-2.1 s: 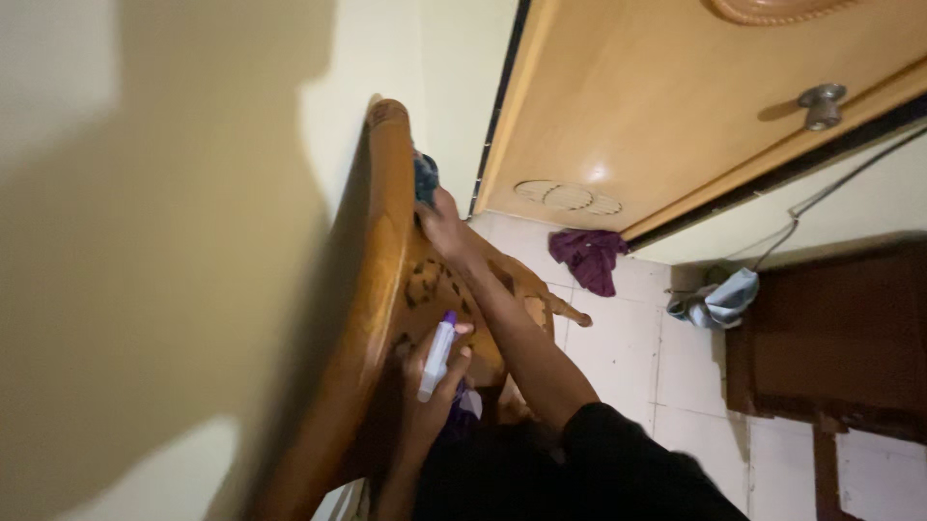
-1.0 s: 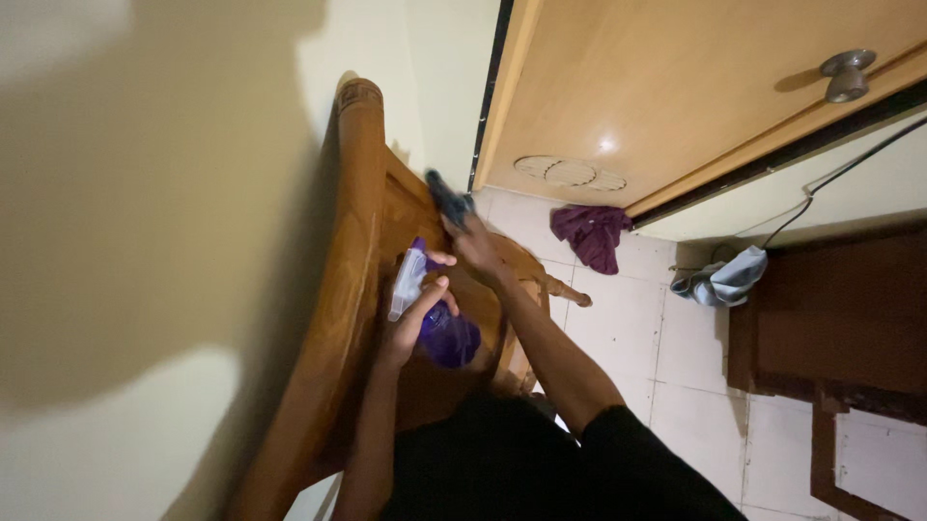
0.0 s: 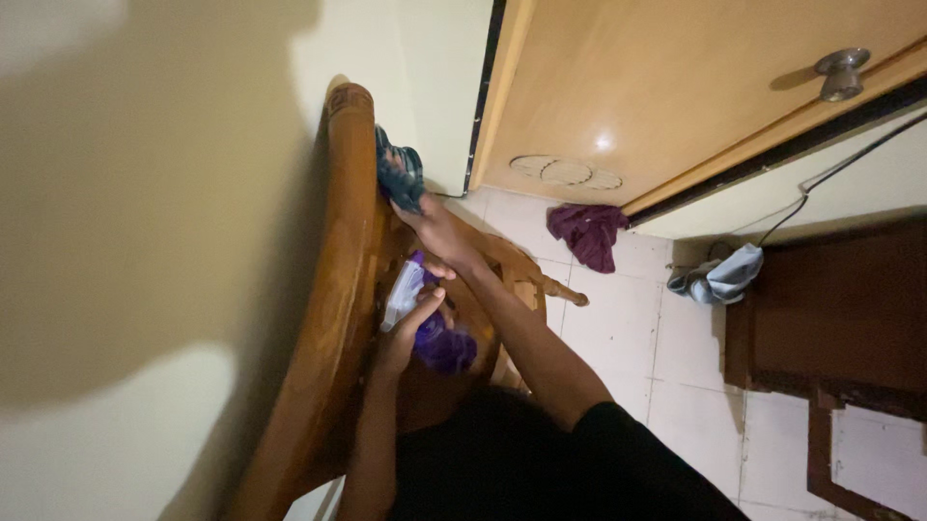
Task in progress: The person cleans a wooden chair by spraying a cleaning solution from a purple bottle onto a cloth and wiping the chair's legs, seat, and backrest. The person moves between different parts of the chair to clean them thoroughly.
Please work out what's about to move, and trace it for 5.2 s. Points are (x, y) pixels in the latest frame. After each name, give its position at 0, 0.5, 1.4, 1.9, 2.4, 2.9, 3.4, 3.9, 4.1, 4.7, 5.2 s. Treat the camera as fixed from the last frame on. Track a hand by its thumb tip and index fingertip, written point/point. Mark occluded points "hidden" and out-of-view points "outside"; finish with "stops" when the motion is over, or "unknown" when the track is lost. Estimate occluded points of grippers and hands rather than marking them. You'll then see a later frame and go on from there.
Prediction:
purple spray bottle: (432, 326) (435, 354) (460, 357) (437, 340) (426, 324) (425, 317) (425, 319) (425, 318) (428, 319) (437, 316) (449, 312)
dark green plaid cloth: (400, 171) (398, 210) (509, 261) (489, 249) (409, 162) (402, 160) (428, 182) (464, 211) (432, 188) (473, 216) (507, 239)
left hand: (439, 292)/(442, 273) (454, 325)/(455, 306) (487, 325)/(490, 314) (457, 310)/(460, 285) (441, 298)/(442, 273) (436, 288)/(437, 267) (438, 291)/(442, 269) (438, 289)/(438, 263) (439, 289)/(437, 264) (445, 289)/(444, 267) (456, 293)/(453, 269)
right hand: (398, 208)/(394, 198) (396, 239)/(390, 212) (552, 263)/(508, 248) (527, 245)/(482, 235) (401, 182)/(391, 162) (405, 188)/(392, 173) (429, 204)/(420, 196) (455, 222)/(451, 216) (431, 210)/(429, 204) (462, 225)/(458, 219) (506, 249)/(503, 243)

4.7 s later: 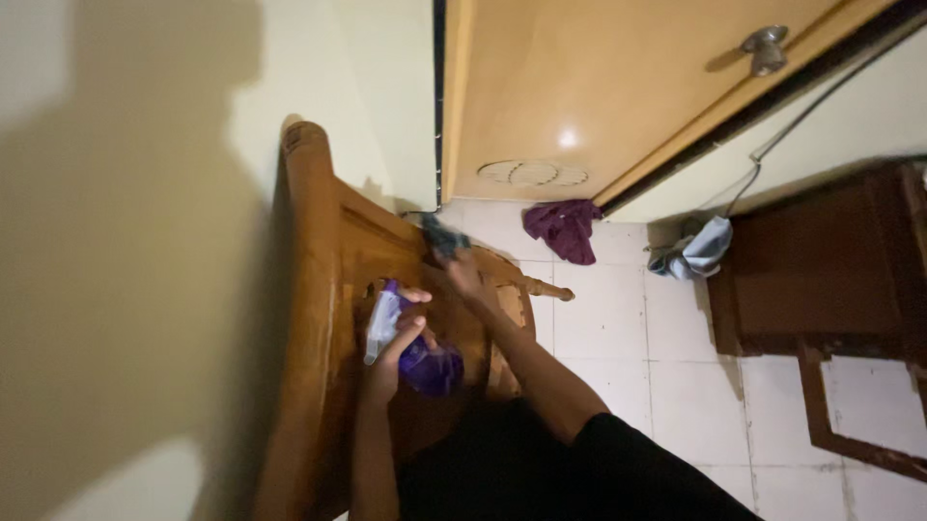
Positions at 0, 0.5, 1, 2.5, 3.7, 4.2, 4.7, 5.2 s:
purple spray bottle: (416, 350) (428, 344) (452, 361) (483, 367) (424, 335) (427, 339) stops
dark green plaid cloth: (443, 239) (480, 256) (528, 269) (532, 274) (410, 229) (440, 242) (487, 259) (486, 266)
left hand: (420, 323)/(415, 301) (432, 324)/(425, 301) (466, 332)/(467, 311) (501, 338)/(503, 317) (427, 303)/(422, 281) (430, 302)/(428, 282) stops
right hand: (434, 250)/(430, 244) (481, 266)/(478, 260) (556, 264)/(525, 252) (562, 272)/(523, 258) (412, 255)/(409, 228) (440, 258)/(436, 232) (484, 272)/(480, 246) (487, 279)/(492, 259)

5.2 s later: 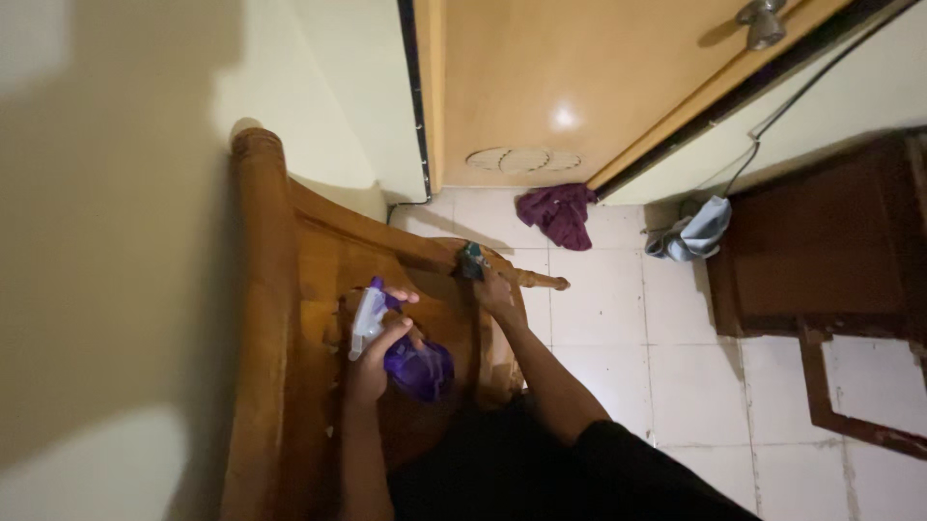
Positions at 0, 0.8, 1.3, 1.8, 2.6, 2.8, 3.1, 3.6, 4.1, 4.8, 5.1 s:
purple spray bottle: (404, 352) (409, 352) (406, 360) (400, 362) (399, 360) (400, 362) (399, 359) (404, 358) (447, 372) (462, 385) (461, 390)
dark green plaid cloth: (471, 260) (481, 305) (410, 233) (426, 236) (343, 201) (395, 224) (449, 244) (424, 253) (499, 275) (517, 283) (528, 287)
left hand: (404, 323)/(401, 296) (418, 327)/(414, 305) (410, 331)/(407, 307) (408, 332)/(403, 310) (405, 332)/(400, 309) (407, 334)/(401, 310) (406, 333)/(401, 308) (408, 331)/(403, 306) (470, 340)/(471, 323) (488, 354)/(492, 333) (490, 357)/(492, 342)
right hand: (472, 275)/(477, 252) (479, 333)/(474, 299) (405, 259)/(409, 228) (414, 247)/(420, 227) (355, 235)/(349, 222) (396, 252)/(390, 231) (450, 254)/(448, 243) (432, 268)/(428, 262) (533, 272)/(499, 257) (552, 279)/(514, 266) (553, 291)/(525, 279)

